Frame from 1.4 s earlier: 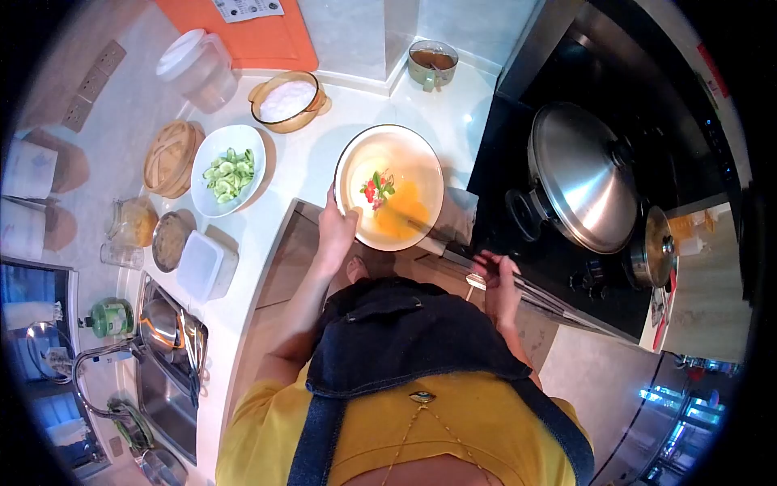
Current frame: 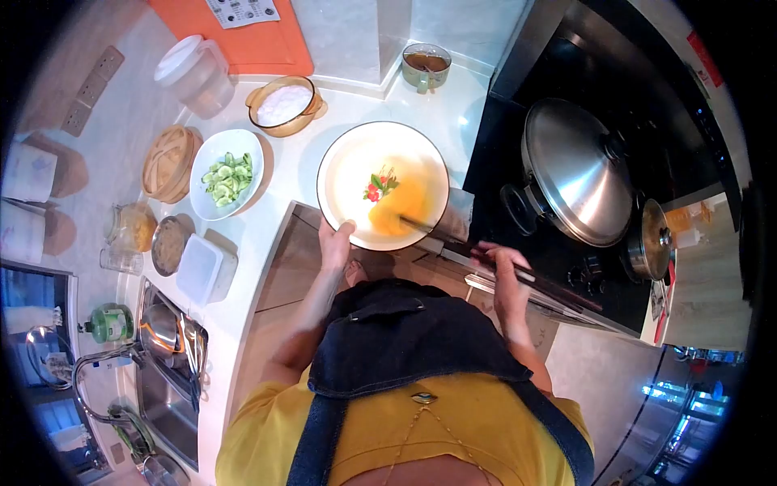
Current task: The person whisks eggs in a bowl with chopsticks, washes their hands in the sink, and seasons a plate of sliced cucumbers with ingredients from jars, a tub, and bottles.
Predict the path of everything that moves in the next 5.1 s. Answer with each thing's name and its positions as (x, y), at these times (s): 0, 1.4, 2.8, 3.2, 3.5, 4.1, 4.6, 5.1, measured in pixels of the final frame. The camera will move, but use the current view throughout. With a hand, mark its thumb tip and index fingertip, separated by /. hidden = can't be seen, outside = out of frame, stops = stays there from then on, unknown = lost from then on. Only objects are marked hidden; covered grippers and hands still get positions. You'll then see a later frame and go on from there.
white enamel egg bowl: (382, 186) (393, 208) (399, 194) (378, 184) (384, 190) stops
pair of long dark chopsticks: (498, 264) (466, 257) (476, 242) (485, 256) (491, 255) (496, 263) (489, 265) (490, 269)
left hand: (350, 224)/(342, 205) (358, 231)/(355, 208) (366, 230)/(358, 207) (350, 219)/(341, 197) (353, 219)/(342, 195) (356, 218)/(341, 188) stops
right hand: (498, 253)/(488, 254) (481, 252)/(469, 253) (490, 242)/(479, 242) (495, 247)/(482, 250) (503, 246)/(491, 247) (503, 251)/(491, 252) (500, 255)/(488, 255) (498, 258)/(485, 258)

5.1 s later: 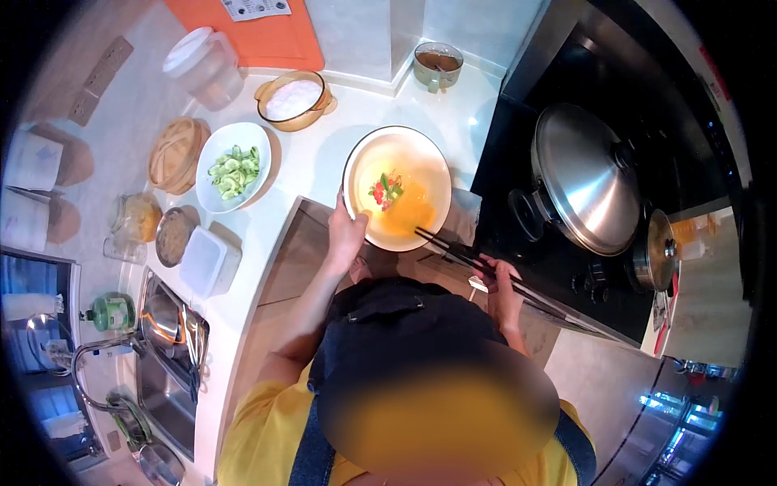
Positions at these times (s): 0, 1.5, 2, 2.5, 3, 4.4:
white enamel egg bowl: (397, 188) (397, 189) (397, 189) (391, 174) (399, 132) (404, 111)
pair of long dark chopsticks: (495, 273) (492, 255) (496, 268) (479, 237) (442, 177) (340, 147)
left hand: (361, 213)/(347, 182) (364, 214)/(348, 182) (364, 214)/(348, 185) (363, 204)/(356, 180) (368, 154)/(370, 137) (312, 157)/(318, 153)
right hand: (503, 263)/(490, 262) (519, 262)/(507, 259) (510, 265)/(499, 262) (488, 232)/(477, 231) (439, 167)/(436, 165) (373, 157)/(364, 137)

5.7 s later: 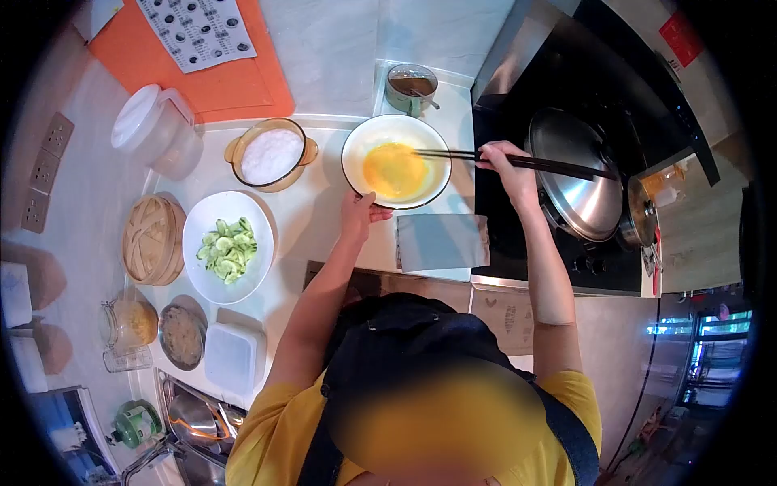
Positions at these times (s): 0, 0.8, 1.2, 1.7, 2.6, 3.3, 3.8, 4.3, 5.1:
pair of long dark chopsticks: (515, 162) (515, 167) (486, 181) (384, 174) (373, 152) stops
translucent lidded plastic tub: (234, 356) (234, 356) (234, 356) (234, 356) (234, 356) (234, 356) (234, 356) (234, 356) (224, 371)
left hand: (373, 192)/(373, 187) (373, 192)/(373, 190) (379, 199)/(378, 195) (386, 215)/(388, 211) (382, 216)/(382, 208) (367, 327)/(360, 319) (324, 355)/(319, 346) (265, 387)/(257, 385) (215, 397)/(216, 394)
right hand: (486, 146)/(484, 152) (479, 154)/(477, 157) (473, 179)/(475, 175) (389, 168)/(391, 164) (414, 222)/(414, 213) (418, 249)/(415, 236) (415, 250)/(412, 233) (417, 252)/(414, 241) (414, 249)/(411, 240)

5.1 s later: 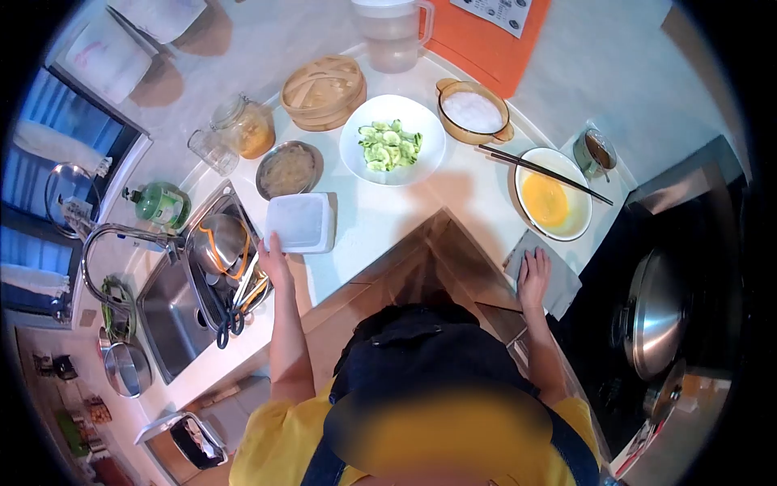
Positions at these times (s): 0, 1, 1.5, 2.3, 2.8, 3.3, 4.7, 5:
left hand: (272, 233)/(271, 234) (333, 267)/(330, 264) (341, 266)/(338, 272) (342, 265)/(338, 275) (341, 265)/(338, 274) (342, 266)/(340, 271) (338, 266)/(336, 265) (342, 267)/(341, 265)

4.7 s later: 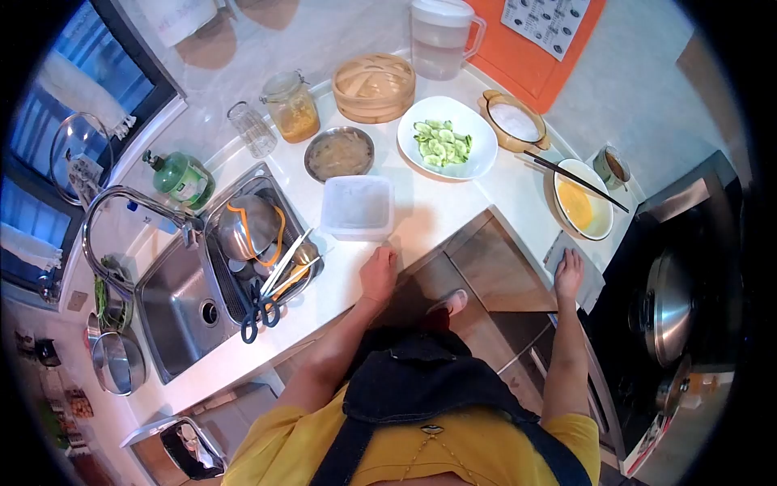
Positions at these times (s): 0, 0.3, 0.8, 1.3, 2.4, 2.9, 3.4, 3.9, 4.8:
left hand: (393, 255)/(391, 253) (399, 254)/(396, 253) (402, 253)/(399, 254) (402, 253)/(398, 254) (401, 253)/(397, 254) (400, 253)/(397, 254) (397, 253)/(393, 254) (396, 257)/(390, 257) (161, 337)/(173, 343)

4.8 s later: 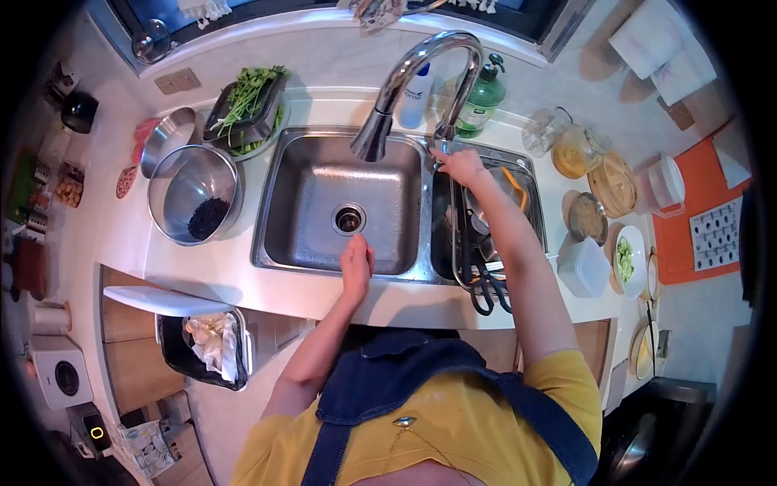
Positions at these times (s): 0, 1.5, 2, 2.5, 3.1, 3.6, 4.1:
left hand: (359, 234)/(369, 251) (358, 185)/(372, 183) (348, 182)/(363, 178) (335, 179)/(356, 181) (353, 184)/(367, 182) (358, 182)/(362, 184) (349, 185)/(365, 180)
right hand: (441, 165)/(437, 149) (363, 179)/(363, 175) (354, 184)/(361, 175) (348, 194)/(349, 192) (352, 182)/(354, 176) (444, 152)/(469, 162) (407, 175)/(390, 161)

